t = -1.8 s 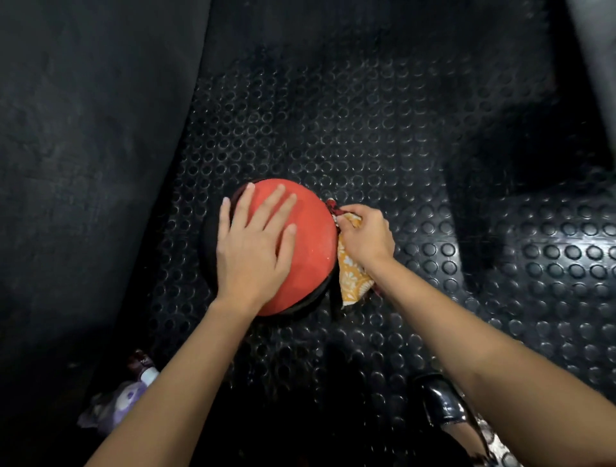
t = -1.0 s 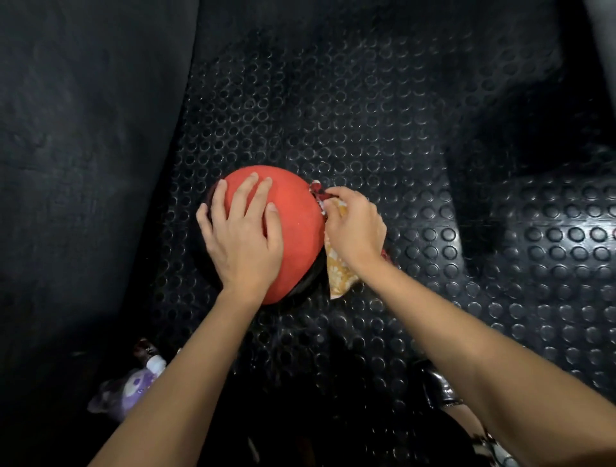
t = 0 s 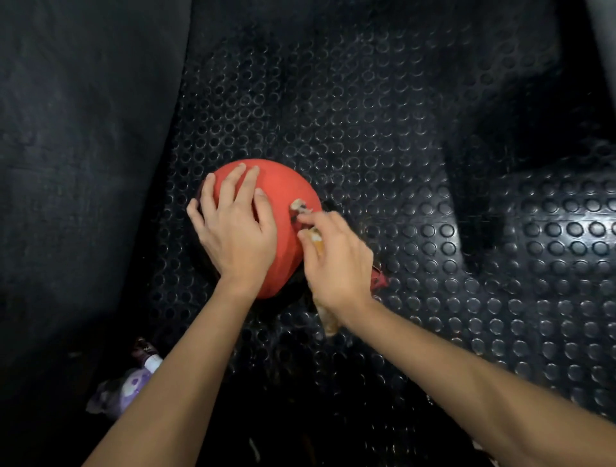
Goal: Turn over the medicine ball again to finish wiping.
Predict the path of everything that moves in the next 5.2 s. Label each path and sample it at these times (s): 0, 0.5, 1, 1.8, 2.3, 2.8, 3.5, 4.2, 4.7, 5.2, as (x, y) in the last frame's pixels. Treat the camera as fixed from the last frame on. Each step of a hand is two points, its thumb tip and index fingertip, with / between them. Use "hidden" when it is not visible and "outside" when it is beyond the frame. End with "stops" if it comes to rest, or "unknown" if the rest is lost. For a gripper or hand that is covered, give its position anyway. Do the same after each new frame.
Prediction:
red and black medicine ball: (258, 231) (257, 231) (263, 230) (264, 224) (264, 226) (288, 224) (293, 223) (321, 235) stops
multicolored patchwork cloth: (329, 256) (339, 248) (343, 223) (353, 246) (344, 262) (349, 271) (368, 232) (401, 220) (393, 200) (385, 213)
left hand: (256, 191)/(251, 170) (254, 195)/(248, 170) (251, 187)/(254, 164) (222, 162)/(218, 149) (218, 167)/(222, 190) (230, 174)/(254, 192) (220, 199)/(233, 194) (275, 183)/(277, 166) (275, 189)/(275, 172) (266, 188)/(269, 172)
right hand: (302, 229)/(297, 214) (324, 201)/(320, 191) (320, 180)/(312, 169) (354, 202)/(355, 193) (343, 220)/(328, 232) (352, 212)/(328, 227) (352, 187)/(369, 176) (357, 160)/(360, 152) (335, 168)/(328, 160) (329, 212)/(318, 201)

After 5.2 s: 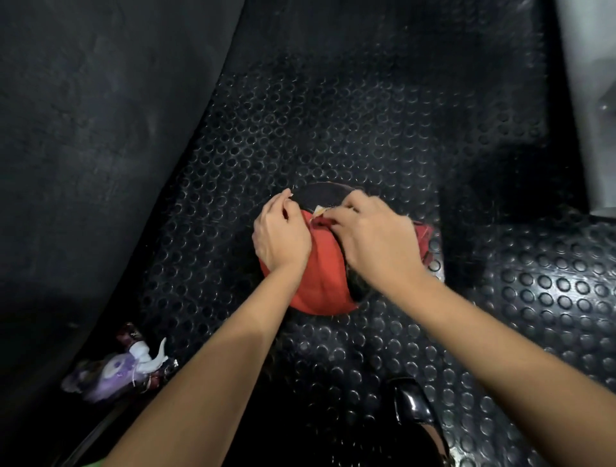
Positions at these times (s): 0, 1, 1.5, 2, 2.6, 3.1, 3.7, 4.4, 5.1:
red and black medicine ball: (321, 249) (320, 249) (326, 256) (323, 259) (324, 256) (320, 253) (311, 246) (289, 244) (287, 242)
multicolored patchwork cloth: (385, 239) (392, 238) (409, 223) (403, 223) (397, 203) (372, 201) (368, 243) (391, 206) (333, 222)
left hand: (284, 201)/(288, 187) (277, 202)/(283, 188) (280, 216)/(287, 198) (281, 223)/(288, 203) (285, 215)/(290, 197) (279, 205)/(285, 191) (263, 196)/(274, 185) (262, 296)/(247, 187) (275, 287)/(256, 182)
right hand: (337, 230)/(329, 219) (346, 228)/(328, 219) (363, 190)/(347, 182) (344, 195)/(333, 190) (343, 183)/(332, 178) (301, 193)/(294, 197) (329, 190)/(316, 183) (365, 182)/(388, 193) (306, 201)/(305, 196)

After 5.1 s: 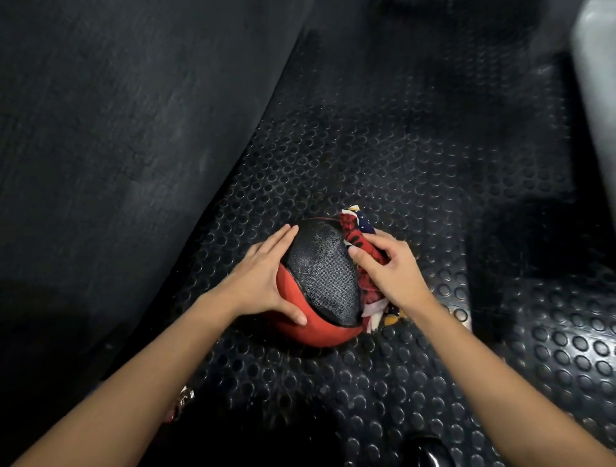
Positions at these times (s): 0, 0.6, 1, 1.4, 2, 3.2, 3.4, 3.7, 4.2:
red and black medicine ball: (321, 283) (331, 285) (334, 287) (337, 286) (337, 286) (330, 284) stops
multicolored patchwork cloth: (368, 268) (376, 258) (374, 267) (373, 269) (372, 265) (361, 283) (368, 264) (367, 275) (360, 262)
left hand: (308, 327)/(295, 223) (340, 339)/(321, 228) (347, 341)/(323, 230) (348, 336)/(321, 227) (356, 333)/(319, 229) (335, 325)/(298, 226) (334, 330)/(293, 232) (335, 327)/(291, 229) (340, 331)/(294, 233)
right hand: (344, 246)/(342, 240) (360, 231)/(347, 221) (357, 246)/(340, 232) (355, 249)/(336, 231) (349, 266)/(341, 237) (344, 301)/(335, 261) (354, 261)/(337, 233) (353, 258)/(332, 230) (356, 231)/(331, 218)

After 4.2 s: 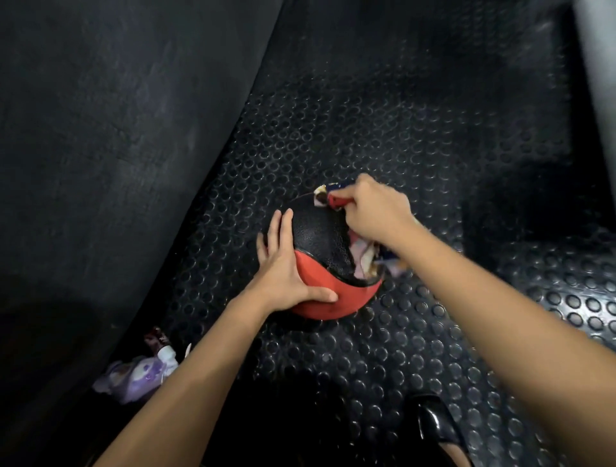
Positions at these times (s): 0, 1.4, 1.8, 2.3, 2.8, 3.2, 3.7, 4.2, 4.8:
multicolored patchwork cloth: (357, 231) (362, 238) (366, 237) (368, 255) (361, 253) (364, 245) (373, 237) (361, 261) (364, 261)
left hand: (340, 298)/(290, 205) (345, 276)/(294, 192) (344, 277)/(293, 193) (304, 206)/(300, 187) (306, 206)/(306, 189) (307, 209)/(306, 190) (303, 206)/(303, 191) (297, 205)/(298, 190) (301, 209)/(299, 192)
right hand: (352, 199)/(327, 189) (347, 251)/(332, 220) (356, 238)/(335, 214) (365, 258)/(348, 231) (348, 250)/(334, 222) (355, 234)/(338, 205) (370, 228)/(355, 203) (362, 259)/(353, 227) (365, 256)/(357, 225)

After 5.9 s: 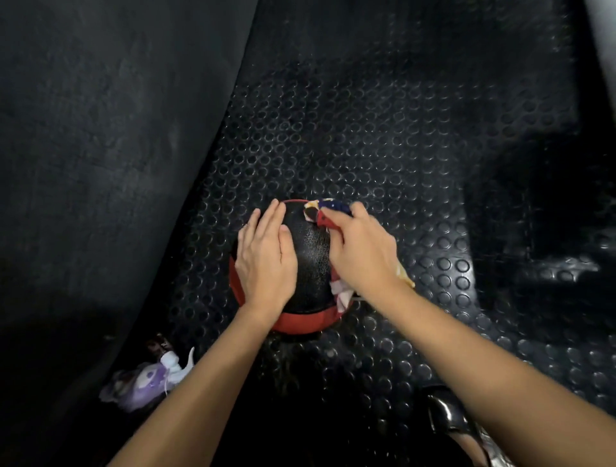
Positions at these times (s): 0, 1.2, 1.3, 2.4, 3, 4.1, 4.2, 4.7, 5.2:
red and black medicine ball: (295, 267) (313, 257) (309, 257) (308, 246) (309, 249) (294, 245) stops
multicolored patchwork cloth: (343, 243) (365, 243) (358, 237) (372, 248) (361, 263) (348, 253) (341, 279) (351, 256) (349, 243)
left hand: (280, 224)/(280, 201) (309, 210)/(307, 192) (305, 210)/(303, 190) (306, 208)/(301, 186) (305, 211)/(302, 190) (289, 205)/(273, 186) (287, 204)/(271, 185) (285, 211)/(274, 188) (283, 213)/(281, 189)
right hand: (334, 224)/(322, 201) (366, 207)/(348, 190) (357, 226)/(339, 203) (369, 212)/(355, 193) (364, 235)/(353, 207) (349, 235)/(349, 212) (341, 257)/(344, 228) (356, 236)/(353, 214) (350, 221)/(340, 199)

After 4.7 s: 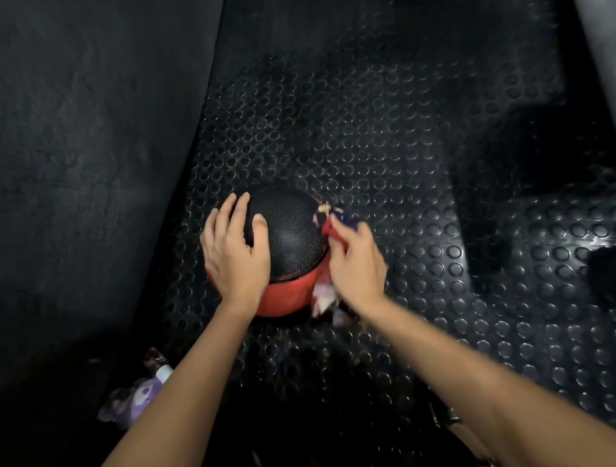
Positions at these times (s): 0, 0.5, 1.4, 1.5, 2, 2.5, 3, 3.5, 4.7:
red and black medicine ball: (272, 251) (274, 252) (282, 254) (284, 252) (288, 252) (291, 237) (294, 218) (290, 218) (293, 224)
multicolored patchwork cloth: (334, 255) (331, 242) (349, 235) (332, 220) (344, 235) (350, 295) (366, 219) (341, 228) (340, 221)
left hand: (258, 216)/(246, 192) (256, 217)/(253, 192) (280, 220)/(277, 194) (284, 220)/(279, 191) (292, 221)/(286, 195) (293, 188)/(282, 169) (288, 177)/(289, 154) (273, 180)/(270, 157) (280, 193)/(278, 166)
right hand: (337, 234)/(332, 211) (329, 219)/(317, 196) (336, 199)/(318, 184) (326, 204)/(306, 185) (330, 199)/(311, 181) (358, 252)/(358, 231) (363, 183)/(354, 167) (334, 230)/(332, 197) (339, 212)/(325, 181)

